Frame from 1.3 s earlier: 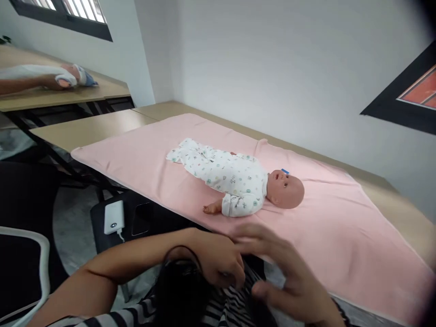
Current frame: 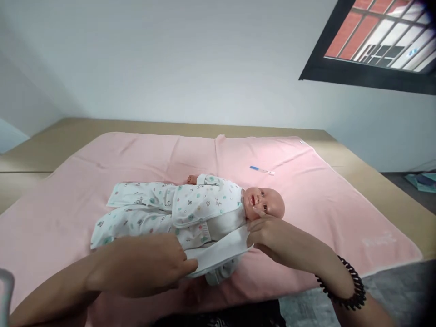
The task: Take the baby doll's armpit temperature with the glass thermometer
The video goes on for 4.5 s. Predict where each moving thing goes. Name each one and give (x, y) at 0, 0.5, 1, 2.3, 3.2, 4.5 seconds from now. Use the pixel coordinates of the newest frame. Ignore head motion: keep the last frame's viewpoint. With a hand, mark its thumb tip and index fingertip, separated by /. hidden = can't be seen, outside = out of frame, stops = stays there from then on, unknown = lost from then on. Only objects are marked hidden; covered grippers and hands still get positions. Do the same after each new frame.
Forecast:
white patterned baby shirt: (210, 227) (218, 218) (218, 228) (207, 224) (213, 226) (216, 244)
left hand: (177, 273)/(182, 280) (182, 210)/(174, 213) (213, 187)/(207, 178) (195, 185)/(198, 190) (202, 191)/(203, 194) (188, 238)/(195, 223)

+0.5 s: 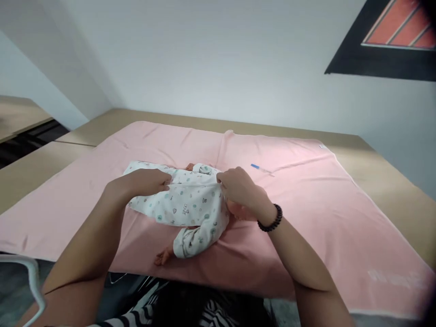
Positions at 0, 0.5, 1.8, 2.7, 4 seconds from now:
white patterned baby shirt: (196, 204) (195, 214) (185, 208) (190, 211) (183, 224)
left hand: (168, 191)/(161, 192) (201, 177)/(201, 169) (186, 173)/(189, 178) (190, 179)/(191, 182) (166, 215)/(175, 204)
right hand: (225, 186)/(225, 194) (213, 194)/(218, 190) (216, 171)/(218, 186) (208, 196)/(215, 199) (216, 218)/(216, 217)

